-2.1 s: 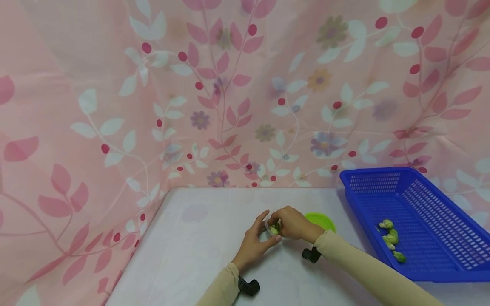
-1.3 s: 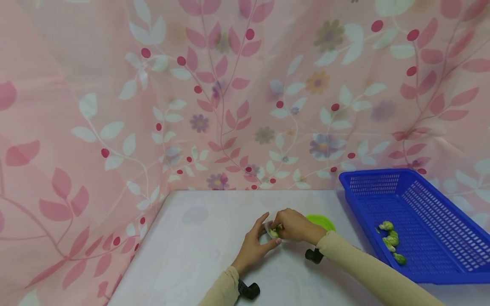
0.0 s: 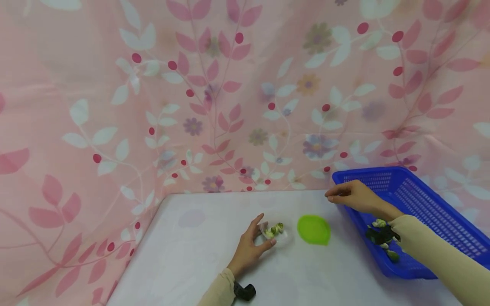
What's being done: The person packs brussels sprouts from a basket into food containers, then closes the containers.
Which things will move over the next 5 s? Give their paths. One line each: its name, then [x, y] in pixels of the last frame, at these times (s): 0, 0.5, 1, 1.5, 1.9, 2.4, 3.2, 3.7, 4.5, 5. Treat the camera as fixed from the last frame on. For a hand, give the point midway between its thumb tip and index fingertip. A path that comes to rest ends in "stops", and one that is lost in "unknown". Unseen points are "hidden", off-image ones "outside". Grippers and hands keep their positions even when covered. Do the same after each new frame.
brussels sprout: hidden [371, 228] [371, 228] [371, 228] hidden hidden hidden [371, 225] [368, 209] [364, 206]
right hand: [326, 199] [351, 203] [370, 227] [376, 234] [371, 231] [370, 231] [367, 232] [365, 228] [366, 211] [364, 207]

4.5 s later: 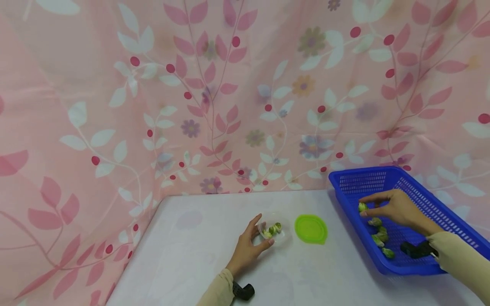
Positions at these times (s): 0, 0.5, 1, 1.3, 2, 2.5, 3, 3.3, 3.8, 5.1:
brussels sprout: [363, 207] [360, 205] [345, 207] [331, 208] [304, 212] [291, 216] [286, 224] [283, 225] [280, 228] hidden
right hand: [361, 210] [360, 206] [344, 208] [331, 210] [302, 211] [289, 216] [281, 227] [280, 227] [277, 233] [278, 236]

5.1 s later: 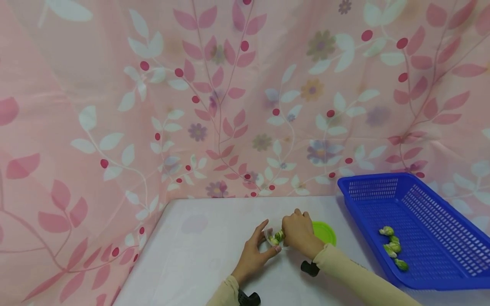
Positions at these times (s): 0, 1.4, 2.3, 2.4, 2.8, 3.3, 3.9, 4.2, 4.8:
brussels sprout: [387, 231] [387, 231] [387, 231] [387, 231] [387, 231] [390, 229] [388, 226] [388, 225] [385, 215]
right hand: [285, 243] [318, 215] [374, 214] [377, 218] [386, 227] [391, 228] [389, 229] [389, 228] [385, 218]

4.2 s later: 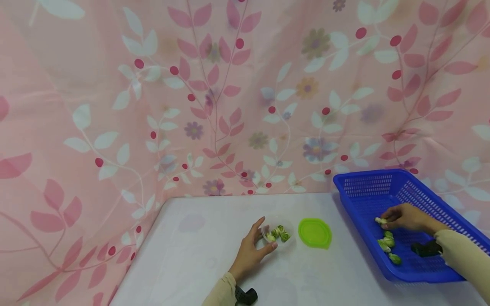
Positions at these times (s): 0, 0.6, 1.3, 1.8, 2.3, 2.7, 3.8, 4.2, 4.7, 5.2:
brussels sprout: [382, 221] [379, 211] [375, 199] [360, 199] [341, 198] [326, 199] [295, 216] [287, 225] [282, 232] [280, 234]
right hand: [384, 224] [379, 214] [376, 201] [362, 200] [341, 200] [326, 202] [293, 217] [286, 227] [281, 236] [279, 235]

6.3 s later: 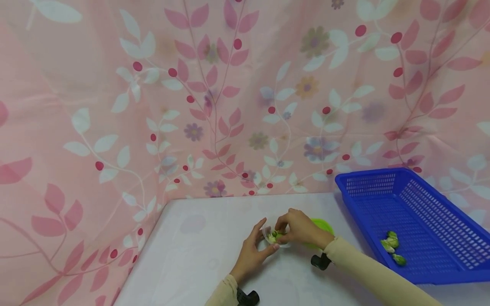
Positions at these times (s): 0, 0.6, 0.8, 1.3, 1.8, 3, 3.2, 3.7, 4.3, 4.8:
right hand: [276, 239] [275, 243] [276, 242] [275, 244] [284, 231] [368, 214] [379, 223] [389, 236] [392, 241] [393, 235]

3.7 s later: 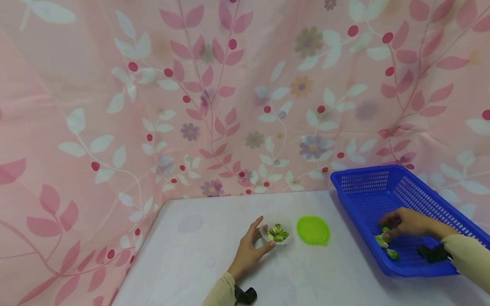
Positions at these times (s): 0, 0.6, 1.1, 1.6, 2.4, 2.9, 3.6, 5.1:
brussels sprout: [386, 231] [389, 234] [389, 233] [392, 235] [384, 218] [377, 209] [361, 205] [295, 210]
right hand: [382, 232] [386, 237] [387, 231] [392, 237] [381, 220] [376, 210] [360, 205] [292, 211]

